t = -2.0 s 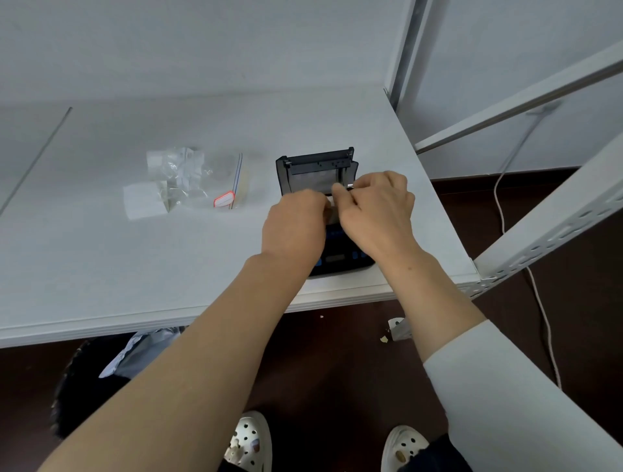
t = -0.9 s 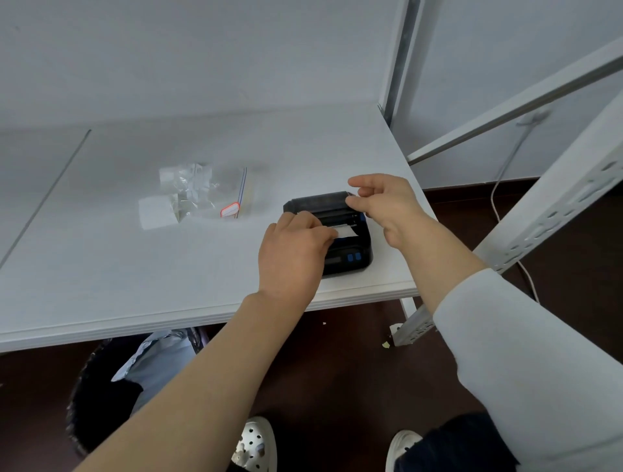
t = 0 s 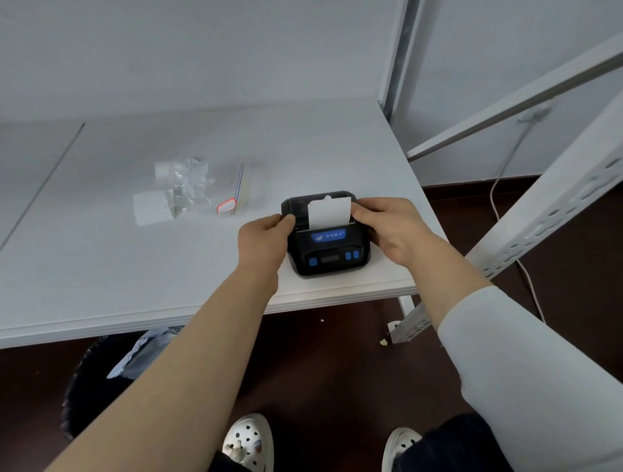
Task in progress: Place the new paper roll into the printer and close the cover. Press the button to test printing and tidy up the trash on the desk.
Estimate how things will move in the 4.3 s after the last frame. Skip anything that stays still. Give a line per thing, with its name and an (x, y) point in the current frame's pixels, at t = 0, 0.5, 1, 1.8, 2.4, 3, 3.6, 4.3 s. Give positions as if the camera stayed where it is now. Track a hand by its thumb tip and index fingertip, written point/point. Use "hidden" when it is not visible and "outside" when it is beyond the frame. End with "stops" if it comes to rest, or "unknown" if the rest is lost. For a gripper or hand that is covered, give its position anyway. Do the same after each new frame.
left hand: (294, 221)/(301, 223) (293, 222)/(287, 220) (286, 243)/(297, 236) (313, 253)/(306, 227) stops
right hand: (347, 208)/(347, 204) (352, 214)/(349, 203) (362, 213)/(346, 214) (361, 208)/(339, 209) stops

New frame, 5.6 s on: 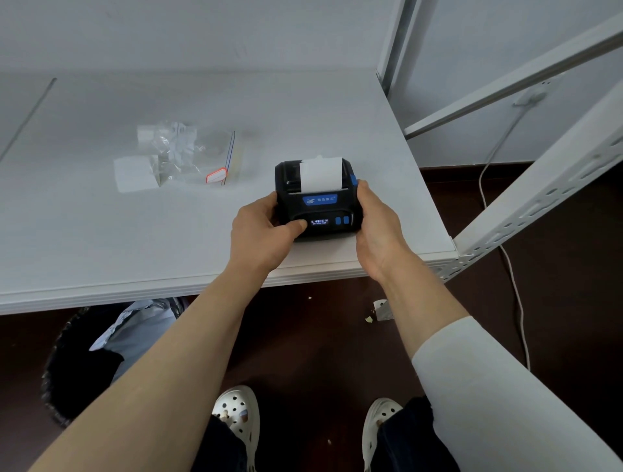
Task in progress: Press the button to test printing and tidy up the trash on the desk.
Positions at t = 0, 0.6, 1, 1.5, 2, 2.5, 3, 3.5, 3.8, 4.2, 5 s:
left hand: (305, 225)/(303, 199) (316, 239)/(294, 208) stops
right hand: (357, 182)/(335, 183) (346, 218)/(331, 193) (343, 237)/(332, 191) (337, 231)/(331, 192) (333, 225)/(331, 188) (343, 230)/(334, 189) (344, 223)/(333, 189) (350, 234)/(333, 193) stops

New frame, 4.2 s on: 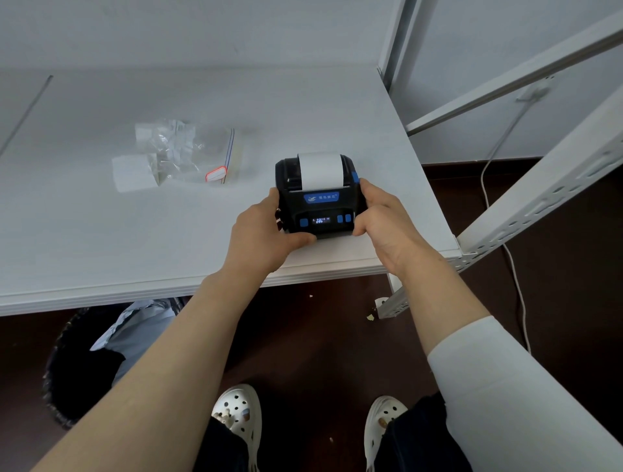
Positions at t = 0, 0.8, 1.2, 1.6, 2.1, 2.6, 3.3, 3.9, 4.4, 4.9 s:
white printer paper roll: (320, 171) (320, 171) (320, 171) (320, 171) (320, 171) (320, 171) (320, 130) (319, 156) stops
left hand: (317, 239)/(295, 205) (316, 238)/(295, 204) (316, 237)/(295, 202) (317, 238)/(295, 202) (317, 238)/(295, 203) (318, 237)/(296, 202) (312, 99)/(307, 77) (258, 98)/(240, 59) (134, 177)/(110, 127) (151, 187)/(141, 169)
right hand: (355, 235)/(335, 190) (354, 235)/(335, 190) (353, 235)/(334, 189) (353, 235)/(334, 190) (354, 234)/(334, 188) (353, 235)/(335, 187) (339, 83)/(337, 78) (337, 85)/(320, 49) (215, 152)/(205, 127) (216, 164)/(219, 144)

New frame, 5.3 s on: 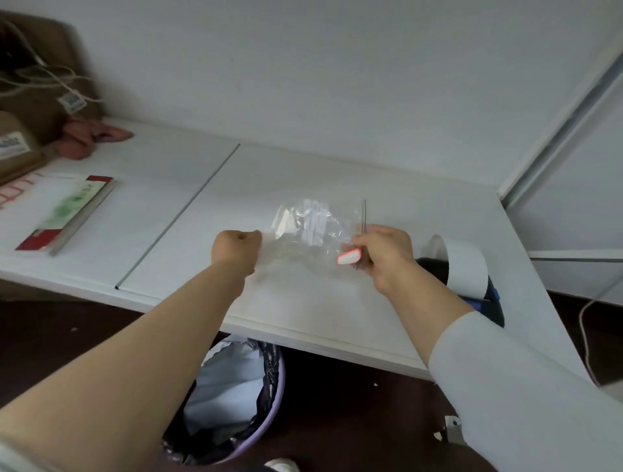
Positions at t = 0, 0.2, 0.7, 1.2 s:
clear zip bag with wrappers: (313, 234) (259, 261) (185, 383) (213, 397)
white paper scrap: (261, 251) (247, 276) (211, 341) (173, 411)
left hand: (253, 235)/(253, 246) (206, 250)/(216, 276) (141, 385)/(132, 401) (173, 382)/(174, 388)
right hand: (353, 246)/(352, 230) (299, 273)/(293, 259) (238, 394)/(235, 396) (242, 384)/(247, 377)

